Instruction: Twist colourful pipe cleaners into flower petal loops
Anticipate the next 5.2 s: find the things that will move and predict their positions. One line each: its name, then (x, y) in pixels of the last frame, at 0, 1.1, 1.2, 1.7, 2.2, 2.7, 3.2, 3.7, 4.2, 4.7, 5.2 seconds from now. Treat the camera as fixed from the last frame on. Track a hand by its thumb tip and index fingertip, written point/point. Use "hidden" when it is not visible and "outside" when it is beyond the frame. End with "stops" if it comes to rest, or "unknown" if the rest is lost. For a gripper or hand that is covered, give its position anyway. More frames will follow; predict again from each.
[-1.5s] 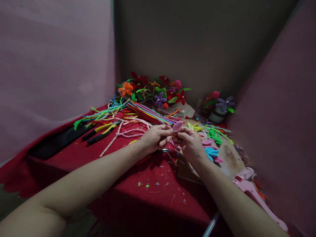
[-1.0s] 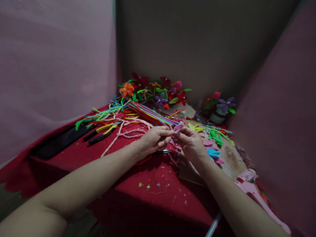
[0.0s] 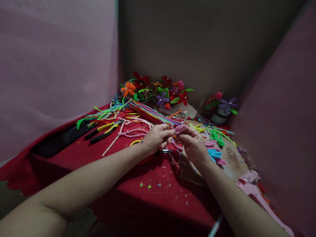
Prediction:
pink pipe cleaner petal loop: (180, 129) (181, 132) (181, 132) (182, 134) (180, 135) (182, 136) (181, 137) (180, 131) (181, 135) (179, 134) (181, 131)
left hand: (176, 131)/(174, 135) (179, 132)/(174, 138) (179, 132)/(174, 138) (183, 136)/(177, 141) (180, 136)/(175, 142) (180, 137)/(175, 142) (181, 137)/(175, 142) (178, 132)/(173, 137) (181, 135)/(173, 141) (179, 134)/(173, 139) (177, 134)/(177, 135)
right hand: (179, 133)/(179, 131) (182, 130)/(181, 129) (183, 130)/(183, 127) (186, 128)/(188, 124) (181, 130)/(183, 131) (189, 125)/(189, 129) (182, 131)/(185, 133) (180, 134)/(182, 131) (183, 137)/(182, 131) (182, 130)/(183, 131) (178, 134)/(180, 135)

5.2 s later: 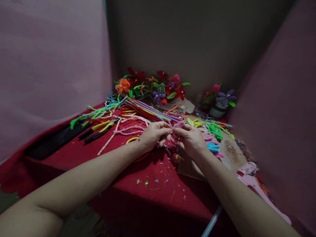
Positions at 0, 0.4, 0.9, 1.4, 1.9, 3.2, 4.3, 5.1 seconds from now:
pink pipe cleaner petal loop: (177, 126) (178, 126) (179, 124) (177, 126) (178, 126) (178, 127) (167, 126) (167, 129)
left hand: (173, 129)/(173, 130) (173, 131)/(173, 130) (171, 129)/(172, 130) (172, 134)/(169, 138) (169, 135)/(167, 136) (167, 136)/(168, 137) (170, 123)/(166, 129) (170, 124)/(164, 133)
right hand: (174, 129)/(176, 130) (173, 131)/(175, 134) (174, 129)/(177, 133) (173, 130)/(173, 133) (172, 130)/(176, 134) (173, 129)/(174, 132) (164, 136)/(167, 142) (164, 140)/(169, 145)

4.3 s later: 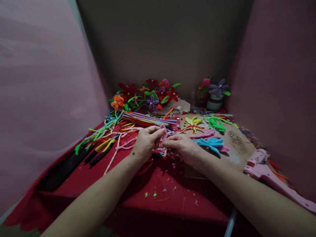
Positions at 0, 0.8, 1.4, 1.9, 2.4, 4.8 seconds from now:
pink pipe cleaner petal loop: (163, 132) (164, 136) (167, 130) (203, 120) (206, 131) hidden
bunch of blue pipe cleaner petals: (209, 144) (209, 144) (209, 144) (209, 144) (209, 144) (213, 131)
left hand: (165, 129)/(164, 135) (166, 130)/(162, 139) (171, 136)/(170, 141) (202, 126)/(195, 131) (200, 135)/(199, 135) (206, 133)/(202, 136)
right hand: (162, 143)/(166, 148) (163, 147)/(170, 151) (166, 145)/(168, 150) (165, 151)/(165, 154) (163, 149)/(159, 146) unknown

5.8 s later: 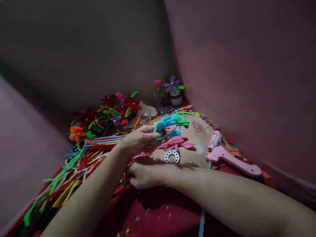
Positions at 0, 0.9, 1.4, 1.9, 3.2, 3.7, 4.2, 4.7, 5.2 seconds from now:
bunch of blue pipe cleaner petals: (166, 125) (161, 154) (163, 160) stops
long pink pipe cleaner: hidden hidden hidden hidden hidden hidden (130, 159) (108, 148) (131, 151)
left hand: (162, 136)/(162, 138) (159, 163)/(160, 161) (169, 142)/(169, 142) (168, 142)/(169, 144) (144, 146)/(146, 147) (112, 150)/(117, 147) (124, 161)/(128, 161) (106, 153)/(113, 152) (130, 162)/(128, 168)
right hand: (130, 180)/(129, 182) (126, 198)/(130, 194) (130, 201)/(131, 200) (130, 199)/(131, 198) (130, 196)/(135, 195) (117, 186)/(121, 193) (142, 114)/(142, 116) (116, 153)/(120, 155) (132, 134)/(134, 138)

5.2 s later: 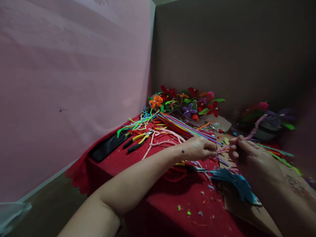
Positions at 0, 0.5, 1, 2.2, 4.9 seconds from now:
long pink pipe cleaner: (225, 149) (223, 144) (224, 145) (217, 148) (229, 143)
left hand: (219, 157)/(213, 160) (217, 151)/(211, 155) (212, 145)/(208, 151) (208, 147)/(204, 150) (186, 163)/(192, 162)
right hand: (237, 137)/(234, 141) (238, 139)/(236, 141) (229, 144)/(230, 145) (225, 148)/(225, 150) (236, 142)/(237, 144)

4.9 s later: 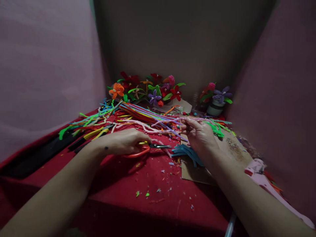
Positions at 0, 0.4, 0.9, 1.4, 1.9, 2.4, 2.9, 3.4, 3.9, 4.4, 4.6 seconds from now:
long pink pipe cleaner: (181, 122) (175, 123) (185, 114) (199, 132) (201, 137) (197, 142) (202, 144) (199, 143) (215, 139) (203, 138) (202, 144)
left hand: (144, 150)/(152, 148) (163, 128)/(170, 122) (160, 115)/(162, 114) (170, 111)/(168, 104) (170, 114)/(169, 107) (159, 109)/(158, 110) (153, 111)/(156, 117) (152, 120)/(156, 117) (161, 120)/(164, 116) (166, 123)/(168, 118) (166, 124)/(166, 117)
right hand: (185, 119)/(187, 121) (177, 123)/(177, 125) (199, 110)/(193, 113) (219, 135)/(213, 137) (216, 144)/(212, 149) (225, 140)/(219, 143) (228, 135)/(225, 135) (227, 134)/(220, 133) (199, 140)/(194, 137) (186, 140)/(182, 132) (182, 140)/(175, 142)

